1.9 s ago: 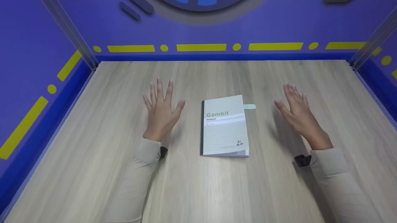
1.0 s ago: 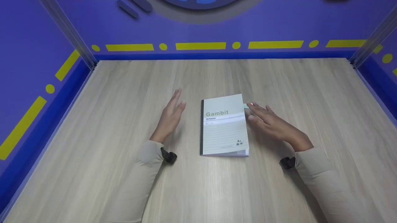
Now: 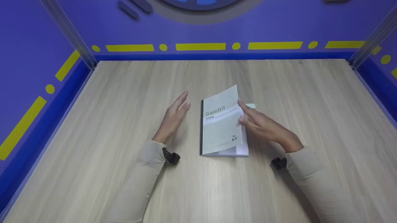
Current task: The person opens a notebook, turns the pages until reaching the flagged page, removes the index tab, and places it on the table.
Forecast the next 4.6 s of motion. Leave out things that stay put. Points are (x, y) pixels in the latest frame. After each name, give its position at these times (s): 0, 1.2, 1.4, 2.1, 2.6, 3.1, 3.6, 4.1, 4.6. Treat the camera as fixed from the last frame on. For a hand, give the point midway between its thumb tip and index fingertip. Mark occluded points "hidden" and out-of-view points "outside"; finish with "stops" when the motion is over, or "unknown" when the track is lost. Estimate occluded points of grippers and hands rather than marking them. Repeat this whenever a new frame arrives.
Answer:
Gambit notebook: (223, 125) (220, 125) (219, 125) (213, 124) (209, 124) (202, 124) (202, 125) (208, 125) (208, 125)
left hand: (190, 98) (197, 95) (200, 97) (193, 100) (187, 104) (178, 113) (177, 128) (186, 134) (185, 137)
right hand: (241, 112) (211, 123) (208, 126) (214, 132) (222, 136) unknown

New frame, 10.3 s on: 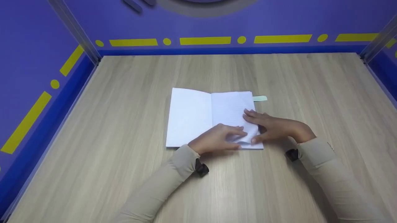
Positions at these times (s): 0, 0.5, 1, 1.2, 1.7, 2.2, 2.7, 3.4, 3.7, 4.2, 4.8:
left hand: (245, 143) (244, 142) (243, 140) (243, 139) (240, 135) (232, 119) (219, 106) (202, 103) (195, 104) (187, 109) (180, 116)

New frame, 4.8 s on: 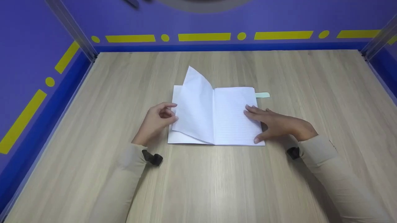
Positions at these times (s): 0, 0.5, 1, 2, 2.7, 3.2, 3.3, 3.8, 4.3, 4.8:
left hand: (179, 115) (175, 118) (174, 119) (178, 121) (179, 130) stops

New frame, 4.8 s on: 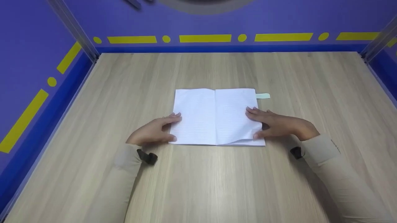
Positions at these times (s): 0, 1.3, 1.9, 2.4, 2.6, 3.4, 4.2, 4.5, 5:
left hand: (180, 130) (229, 129) (244, 137) (248, 139) (248, 138) (246, 135) (243, 128) (237, 119) (222, 104)

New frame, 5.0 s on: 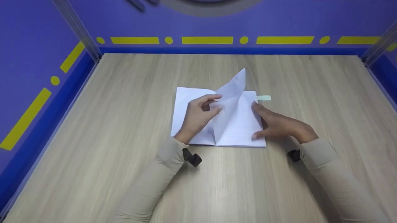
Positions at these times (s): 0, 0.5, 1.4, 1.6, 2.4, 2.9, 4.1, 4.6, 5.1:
left hand: (223, 105) (214, 101) (200, 101) (197, 102) (193, 105) (195, 123) unknown

